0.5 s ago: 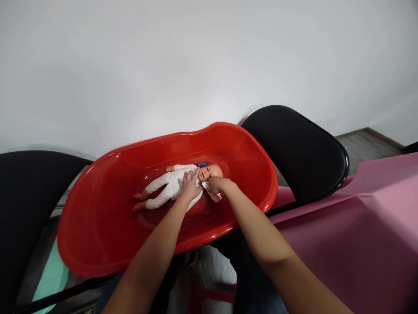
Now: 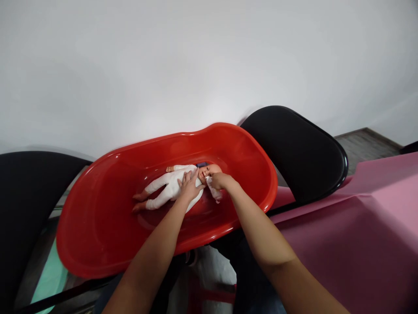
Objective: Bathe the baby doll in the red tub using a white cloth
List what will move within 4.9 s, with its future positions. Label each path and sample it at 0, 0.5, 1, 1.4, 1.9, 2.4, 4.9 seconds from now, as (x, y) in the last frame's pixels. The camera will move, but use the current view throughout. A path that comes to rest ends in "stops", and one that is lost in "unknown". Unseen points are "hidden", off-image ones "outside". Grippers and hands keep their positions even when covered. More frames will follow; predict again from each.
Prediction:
white cloth with yellow print: (210, 181) (208, 172) (207, 164) (202, 165) (202, 165) (217, 163) (202, 174)

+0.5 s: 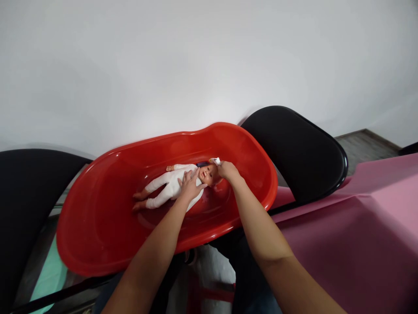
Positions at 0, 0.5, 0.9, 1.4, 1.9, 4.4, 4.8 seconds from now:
white cloth with yellow print: (209, 172) (207, 164) (203, 165) (202, 165) (217, 163) (202, 174) (200, 174)

